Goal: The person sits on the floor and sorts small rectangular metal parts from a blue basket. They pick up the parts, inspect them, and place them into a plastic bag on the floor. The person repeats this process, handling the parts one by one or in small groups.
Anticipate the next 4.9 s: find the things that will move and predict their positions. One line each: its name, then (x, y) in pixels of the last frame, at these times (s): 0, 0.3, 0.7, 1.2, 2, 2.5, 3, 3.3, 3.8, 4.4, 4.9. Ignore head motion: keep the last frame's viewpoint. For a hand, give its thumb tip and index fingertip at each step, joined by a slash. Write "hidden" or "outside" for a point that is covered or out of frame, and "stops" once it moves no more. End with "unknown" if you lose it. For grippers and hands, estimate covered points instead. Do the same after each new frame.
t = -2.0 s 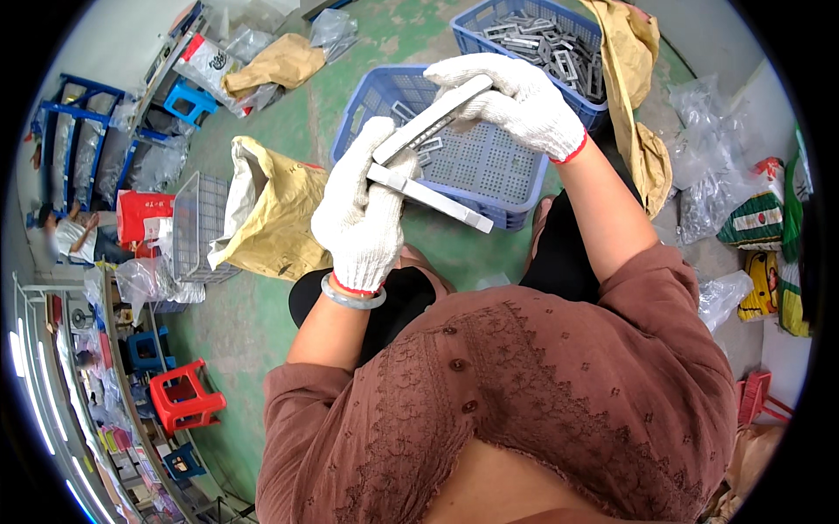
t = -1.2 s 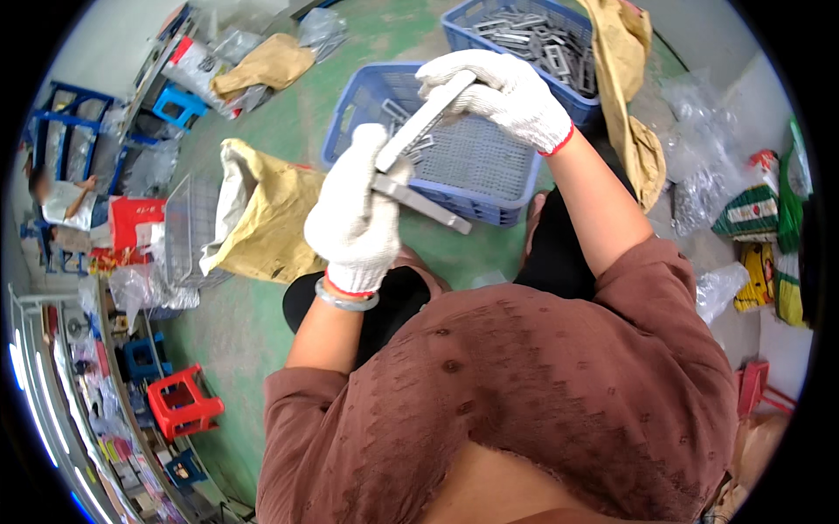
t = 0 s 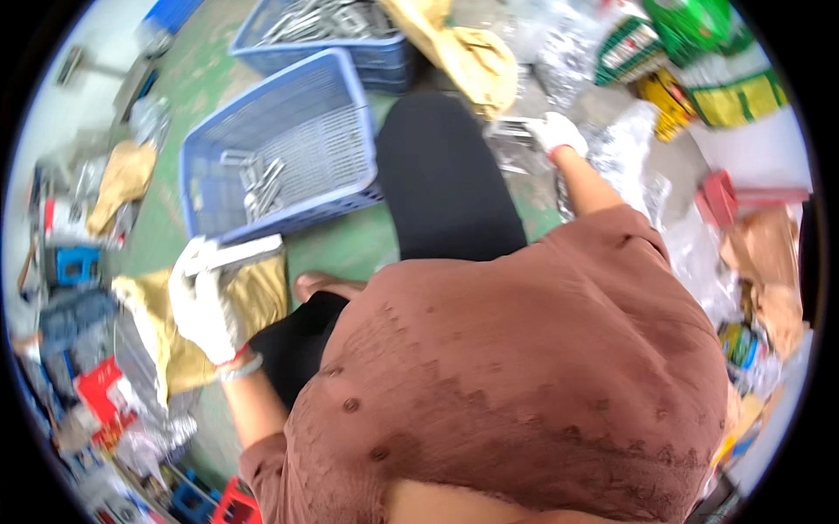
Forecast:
rectangular metal frame: (243, 252) (239, 237) (201, 237) (177, 247) (184, 222) (186, 219) (186, 218) (186, 221) (188, 222) (114, 312) hidden
left hand: (205, 258)/(197, 242) (208, 251)/(200, 232) (178, 265)/(164, 249) (166, 276)/(152, 263) (177, 258)/(159, 234) (191, 255)/(158, 235) (177, 265)/(162, 241) (175, 266)/(164, 241) (176, 265)/(170, 242) (110, 328)/(112, 319) (155, 326)/(152, 325)
right hand: (528, 123)/(543, 122) (514, 76)/(527, 57) (239, 230)/(217, 199) (203, 224)/(183, 225) (205, 193)/(160, 162) (219, 184)/(175, 169) (216, 189)/(191, 184) (210, 195)/(192, 189) (207, 197)/(191, 186) (229, 118)/(239, 118) (268, 125)/(274, 116)

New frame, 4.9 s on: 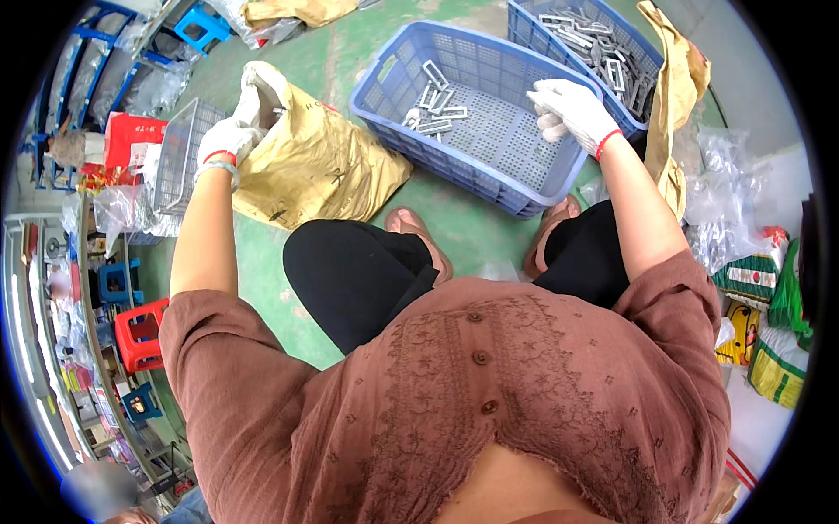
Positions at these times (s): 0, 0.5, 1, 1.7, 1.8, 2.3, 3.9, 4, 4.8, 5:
bunch of rectangular metal frames: hidden hidden hidden hidden hidden hidden (421, 156) (421, 156) (459, 164) (468, 172)
left hand: (252, 135)/(247, 132) (226, 124)/(222, 117) (490, 16)/(472, 2) outside (448, 33)/(431, 24) (360, 160)/(352, 149) (397, 131)/(392, 130) (397, 131)/(393, 130) (406, 133)/(401, 130) (409, 131)/(404, 129)
right hand: (531, 92)/(533, 89) (520, 110)/(526, 100) (381, 98)/(367, 43) (447, 45)/(436, 8) (451, 79)/(427, 44) (489, 107)/(476, 87) (425, 159)/(429, 129) (428, 158)/(432, 131) (466, 162)/(466, 145) (471, 172)/(475, 164)

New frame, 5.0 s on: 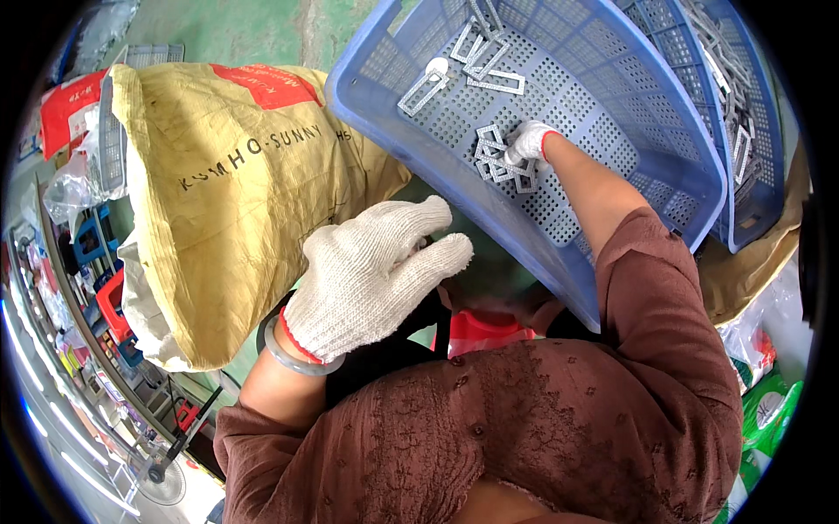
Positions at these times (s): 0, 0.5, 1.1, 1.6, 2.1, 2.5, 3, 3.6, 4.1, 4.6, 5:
bunch of rectangular metal frames: (502, 159) (507, 170) (497, 166) (493, 169) (494, 165) (550, 142) (723, 435) (674, 380) (645, 423) (636, 447) (636, 442)
rectangular metal frame: hidden hidden hidden hidden hidden hidden (713, 419) (698, 414) (645, 451) (621, 440) (616, 444)
rectangular metal frame: hidden hidden hidden hidden hidden hidden hidden hidden (606, 388) (595, 414) (589, 414)
left hand: (455, 257)/(443, 222) (457, 270)/(442, 232) (466, 274)/(450, 235) (468, 271)/(453, 233) (461, 281)/(451, 241) (493, 286)/(474, 231) (634, 453)/(649, 443) (638, 437)/(659, 411) (554, 477)/(601, 470) (535, 463)/(584, 459) (542, 476)/(579, 457)
right hand: (506, 164)/(511, 142) (501, 185)/(509, 167) (491, 185)/(501, 164) (485, 185)/(492, 169) (489, 173)/(492, 157) (559, 139)/(519, 89) (697, 391)/(718, 355) (736, 350)/(712, 257) (722, 358)/(711, 341) (700, 394)/(700, 366) (694, 393)/(688, 362)

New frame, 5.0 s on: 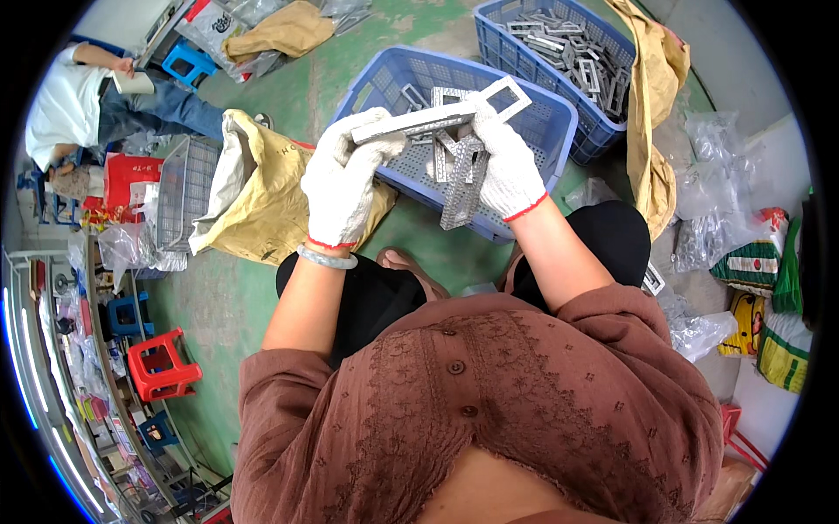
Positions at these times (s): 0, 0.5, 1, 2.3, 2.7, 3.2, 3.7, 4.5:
bunch of rectangular metal frames: (469, 147) (465, 152) (457, 148) (478, 119) (485, 109) (478, 111) (473, 112) (459, 124)
rectangular metal frame: (414, 123) (408, 126) (389, 120) hidden hidden hidden hidden hidden
rectangular metal frame: (463, 186) (462, 190) (462, 192) (467, 171) (433, 162) (416, 169) (413, 171) (413, 175)
rectangular metal frame: hidden hidden hidden (489, 104) (500, 99) (493, 100) (489, 101) (471, 112)
left hand: (381, 142)/(379, 116) (358, 127)/(376, 119) (347, 129)/(360, 127) (467, 197)/(453, 204) (419, 181)/(452, 190) (401, 192)/(441, 201) (396, 188)/(433, 204) (394, 195)/(426, 204)
right hand: (479, 107)/(451, 101) (472, 104)/(445, 108) (469, 106)/(443, 114) (494, 91)/(466, 96) (496, 89)/(471, 87) (495, 91)/(469, 106) (492, 92)/(466, 109) (457, 130)/(440, 129)

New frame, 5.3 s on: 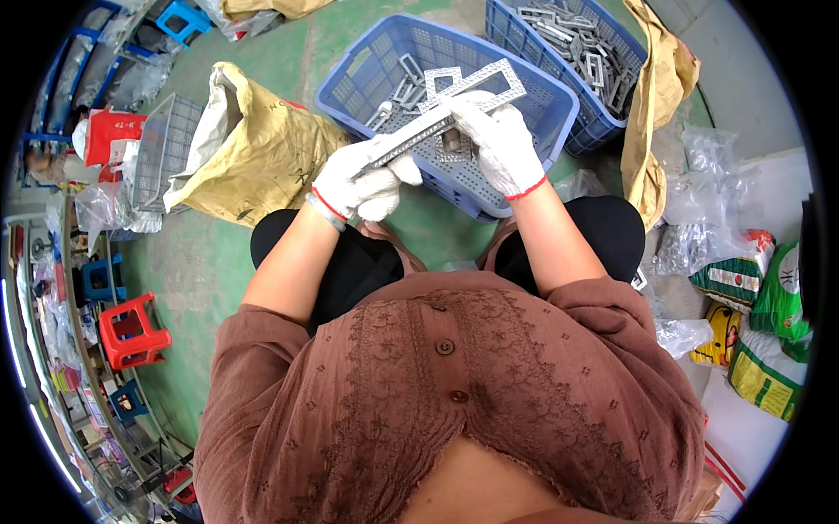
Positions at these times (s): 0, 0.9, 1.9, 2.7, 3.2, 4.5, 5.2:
bunch of rectangular metal frames: (461, 102) (476, 107) (483, 108) (561, 89) (519, 85) (487, 116) (486, 103)
rectangular metal frame: (408, 138) (427, 136) (430, 138) (504, 199) stops
rectangular metal frame: (476, 92) (485, 95) (491, 96) (574, 82) (533, 79) (443, 82) (452, 100)
left hand: (378, 146)/(412, 175) (409, 173)/(424, 164) (408, 149)/(432, 167) (494, 195)/(487, 195) (481, 158)/(462, 158) (396, 72)/(431, 84) (408, 89)/(427, 104)
right hand: (453, 105)/(441, 112) (470, 107)/(459, 118) (475, 109)/(466, 116) (557, 75)/(550, 70) (528, 88)/(510, 81) (510, 85)/(484, 86) (509, 91)/(488, 80)

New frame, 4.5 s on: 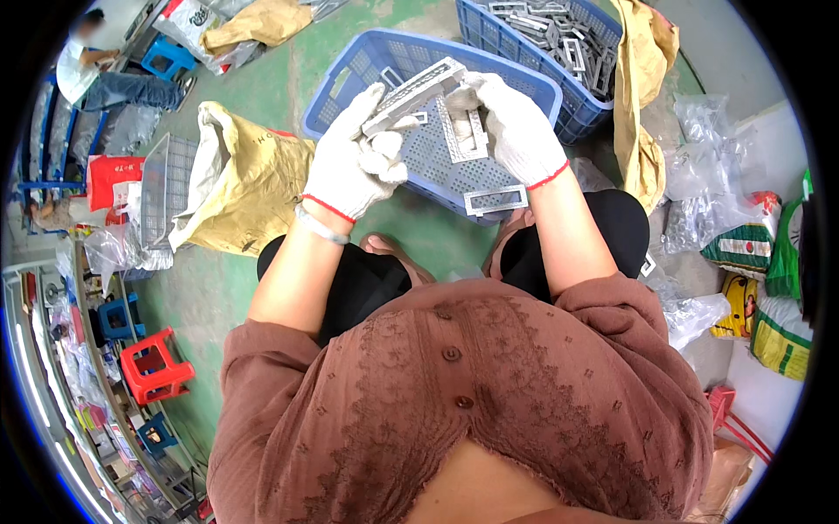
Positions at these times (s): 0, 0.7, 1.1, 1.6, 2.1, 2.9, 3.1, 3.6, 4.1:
bunch of rectangular metal frames: (463, 123) (461, 109) (460, 117) (450, 123) (453, 118) (453, 118) (449, 119) (429, 106) (437, 117)
rectangular metal frame: (413, 96) (426, 112) (423, 111) (270, 87) (175, 128) (166, 134) (178, 125) (403, 146) (405, 136)
left hand: (366, 94)/(402, 100) (381, 108)/(402, 121) (376, 105)/(403, 111) (223, 111)/(240, 102) (182, 151)/(179, 164) (159, 154)/(167, 161) (174, 146)/(179, 165) (343, 129)/(373, 139) (343, 118)/(396, 148)
right hand: (480, 88)/(454, 93) (482, 94)/(459, 86) (478, 91)/(461, 97) (463, 110)/(443, 102) (457, 117)/(449, 75) (458, 119)/(449, 74) (456, 115)/(443, 83) (438, 150)/(420, 114) (431, 137)/(422, 127)

